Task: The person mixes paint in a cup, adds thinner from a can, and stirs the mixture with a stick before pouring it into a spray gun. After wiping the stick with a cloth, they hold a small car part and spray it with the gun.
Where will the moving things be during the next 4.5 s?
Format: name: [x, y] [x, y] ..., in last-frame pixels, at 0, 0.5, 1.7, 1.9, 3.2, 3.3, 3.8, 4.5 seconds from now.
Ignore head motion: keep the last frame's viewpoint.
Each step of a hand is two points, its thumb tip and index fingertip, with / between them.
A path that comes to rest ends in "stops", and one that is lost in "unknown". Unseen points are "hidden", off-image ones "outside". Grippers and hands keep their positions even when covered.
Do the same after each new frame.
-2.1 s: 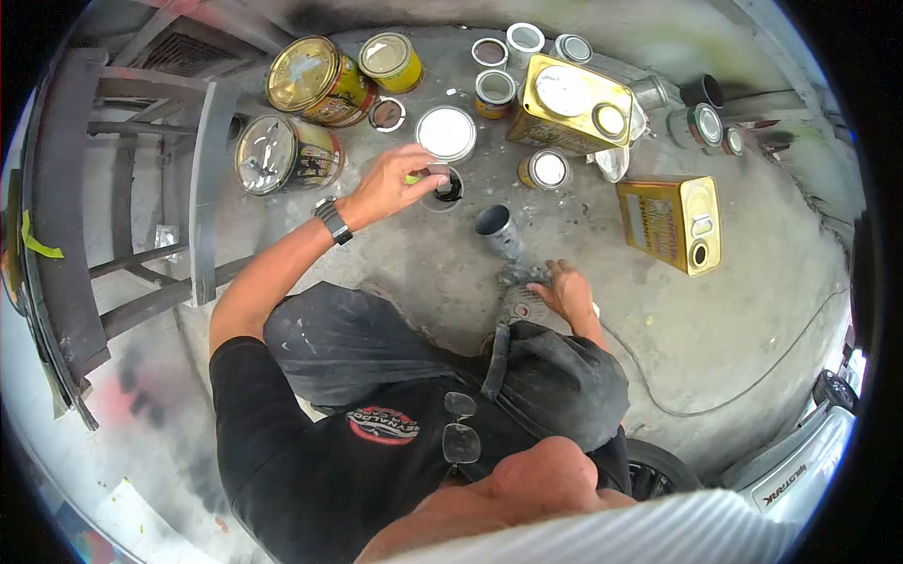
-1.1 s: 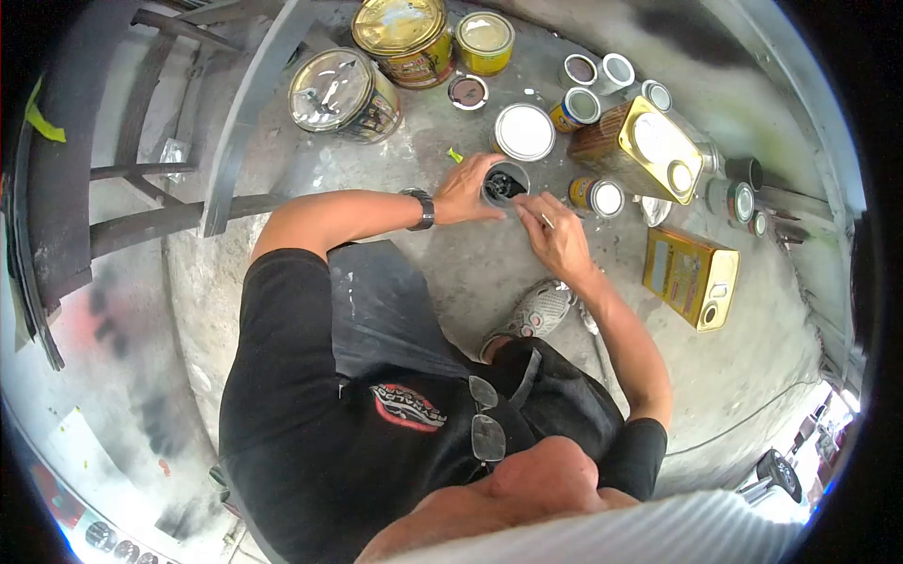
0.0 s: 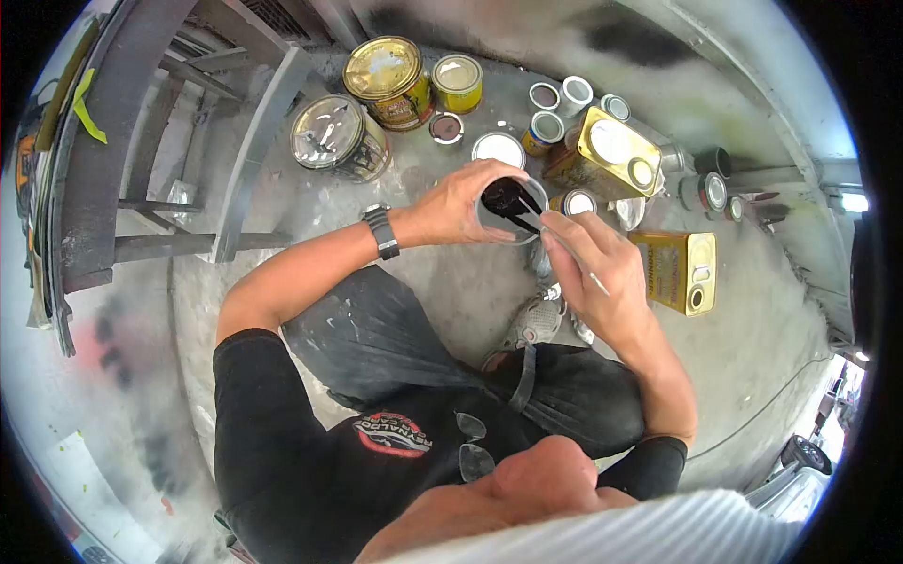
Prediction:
clear plastic mixing cup: [511, 209] [510, 202] [508, 198] [509, 198] [508, 191] stops
flat metal stirring stick: [563, 245] [541, 249] [553, 234] [546, 243] [556, 223] [551, 228] [541, 231] [548, 227]
left hand: [511, 238]/[527, 178] [506, 225]/[523, 171] [506, 221]/[522, 167] [506, 220]/[523, 171] [502, 213]/[517, 162] stops
right hand: [548, 245]/[547, 217] [529, 257]/[521, 225] [540, 238]/[535, 212] [533, 241]/[528, 216] [544, 223]/[540, 198] [536, 227]/[532, 203] [531, 233]/[527, 207] [538, 230]/[532, 204]

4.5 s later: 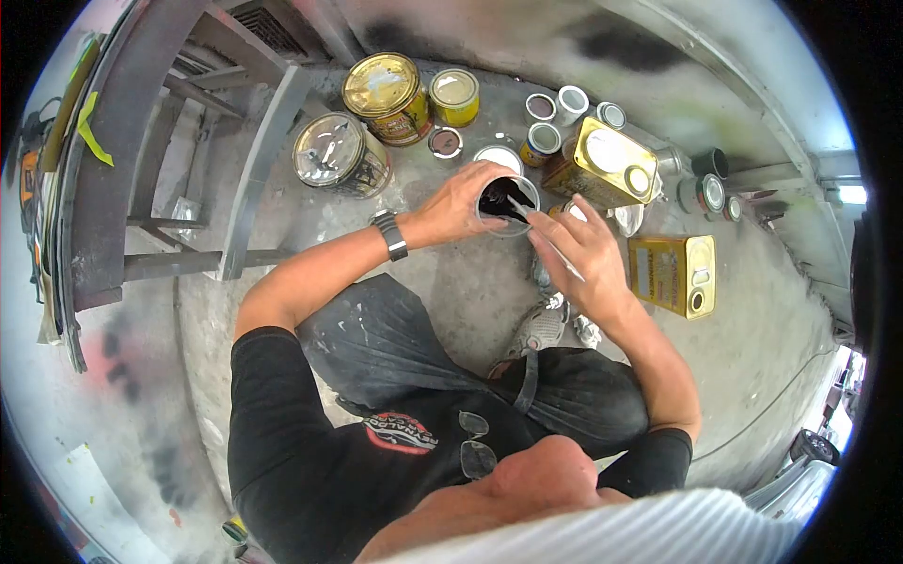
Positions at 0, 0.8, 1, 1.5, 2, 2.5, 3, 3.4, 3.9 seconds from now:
clear plastic mixing cup: [506, 204] [508, 204] [508, 205] [507, 201] [505, 195] [507, 198] [506, 197] [505, 196] [497, 184]
flat metal stirring stick: [546, 240] [538, 239] [542, 238] [552, 230] [543, 232] [536, 236] [545, 232] [550, 228] [577, 215]
left hand: [505, 224]/[516, 175] [505, 226]/[518, 177] [506, 226]/[517, 176] [503, 222]/[514, 172] [502, 213]/[510, 163] [505, 219]/[511, 168] [501, 216]/[510, 167] [500, 214]/[510, 166] [501, 210]/[499, 154]
right hand: [537, 243]/[529, 218] [530, 249]/[523, 219] [531, 244]/[525, 218] [541, 233]/[537, 207] [532, 237]/[526, 210] [530, 251]/[517, 216] [529, 235]/[526, 211] [533, 230]/[532, 205] [570, 214]/[563, 196]

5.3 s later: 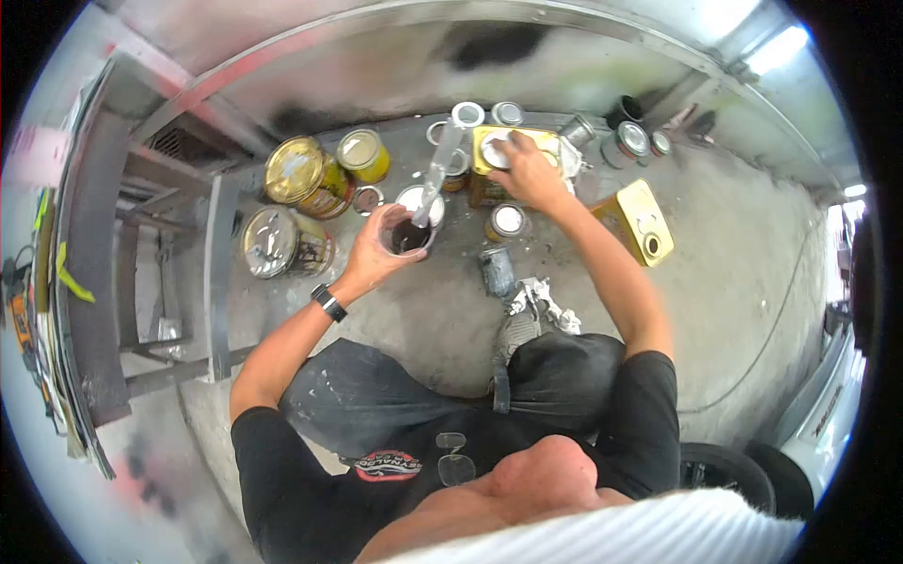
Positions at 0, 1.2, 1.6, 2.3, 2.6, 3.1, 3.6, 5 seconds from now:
clear plastic mixing cup: [406, 234] [403, 223] [391, 220] [391, 212] [399, 213] [397, 213] [391, 217] [400, 214]
flat metal stirring stick: [437, 172] [428, 160] [409, 159] [401, 153] [408, 160] [408, 158] [408, 155] [411, 167]
rectangular gold thinner can: [514, 166] [514, 166] [505, 165] [472, 167] [474, 167] [469, 169] [500, 141] hidden
round white lid: [498, 149] [637, 210] stops
left hand: [425, 254]/[401, 206] [420, 246]/[399, 198] [410, 239]/[381, 198] [406, 229]/[370, 197] [414, 233]/[379, 202] [414, 231]/[379, 199] [407, 234]/[372, 198] [414, 235]/[381, 204]
right hand: [491, 174]/[495, 138] [551, 186]/[578, 130] [521, 191]/[536, 139] [508, 208]/[511, 120] [495, 219]/[477, 142] [497, 214]/[494, 129] [508, 170]/[544, 106] unknown

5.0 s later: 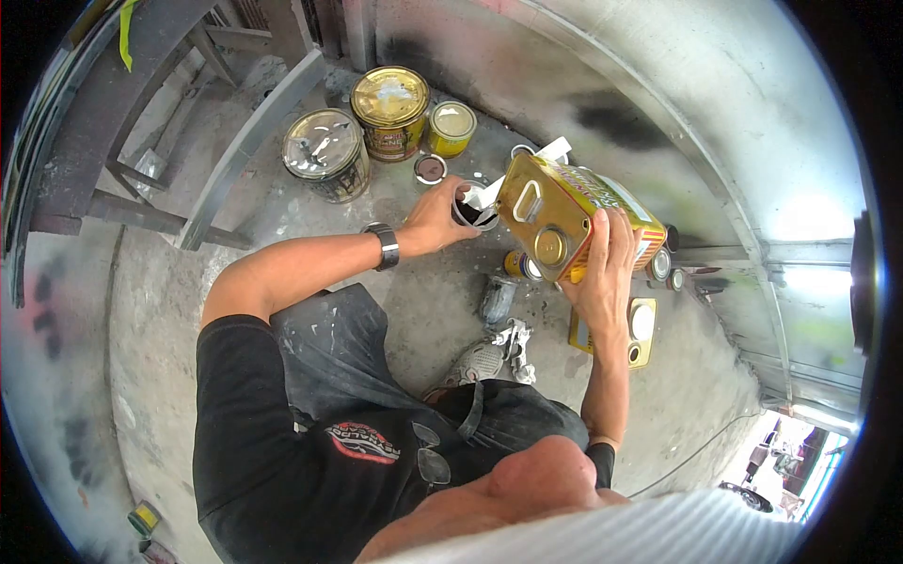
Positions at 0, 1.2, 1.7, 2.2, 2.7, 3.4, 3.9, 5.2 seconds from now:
clear plastic mixing cup: [476, 206] [479, 211] [494, 241] [485, 242] stops
flat metal stirring stick: [514, 175] [534, 179] [551, 258] [522, 264] [514, 266] stops
left hand: [476, 232]/[464, 186] [483, 239]/[478, 185] [490, 260]/[503, 215] [480, 262]/[495, 217] [475, 261]/[494, 216] stops

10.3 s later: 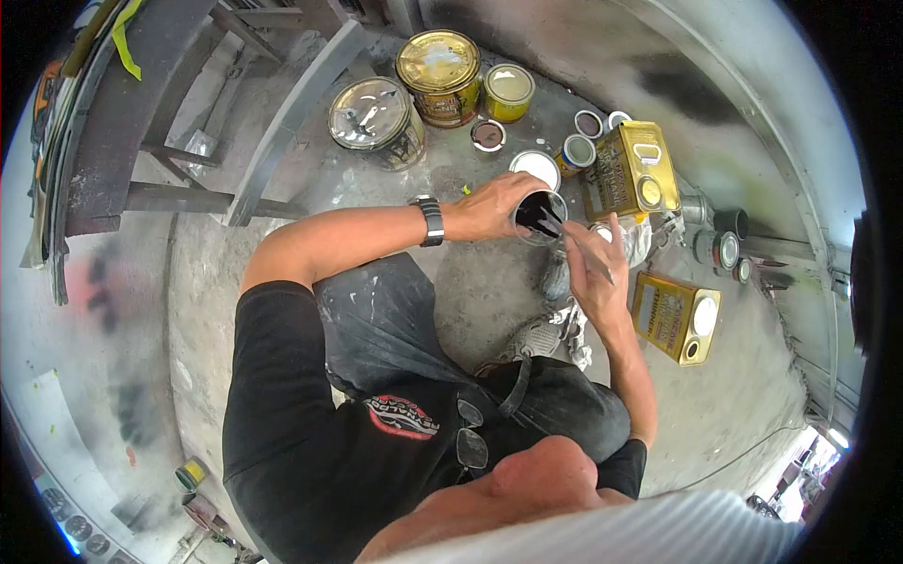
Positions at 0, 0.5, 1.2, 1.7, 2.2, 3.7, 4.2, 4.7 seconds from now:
clear plastic mixing cup: [539, 216] [539, 214] [533, 179] [539, 192] [543, 212] [542, 213] [537, 188] [538, 190]
flat metal stirring stick: [581, 250] [577, 248] [649, 250] [634, 248] [584, 256] [582, 257] [646, 259] [653, 259]
left hand: [524, 233]/[550, 190] [525, 233]/[551, 190] [533, 205]/[532, 153] [537, 215]/[542, 162] [531, 231]/[555, 187] [530, 232]/[551, 187] [533, 215]/[535, 163] [534, 216]/[536, 163]
right hand: [569, 242]/[564, 225] [567, 245]/[565, 225] [682, 284]/[682, 258] [655, 272]/[658, 250] [570, 250]/[569, 230] [568, 255]/[565, 239] [666, 291]/[667, 271] [686, 295]/[684, 264]

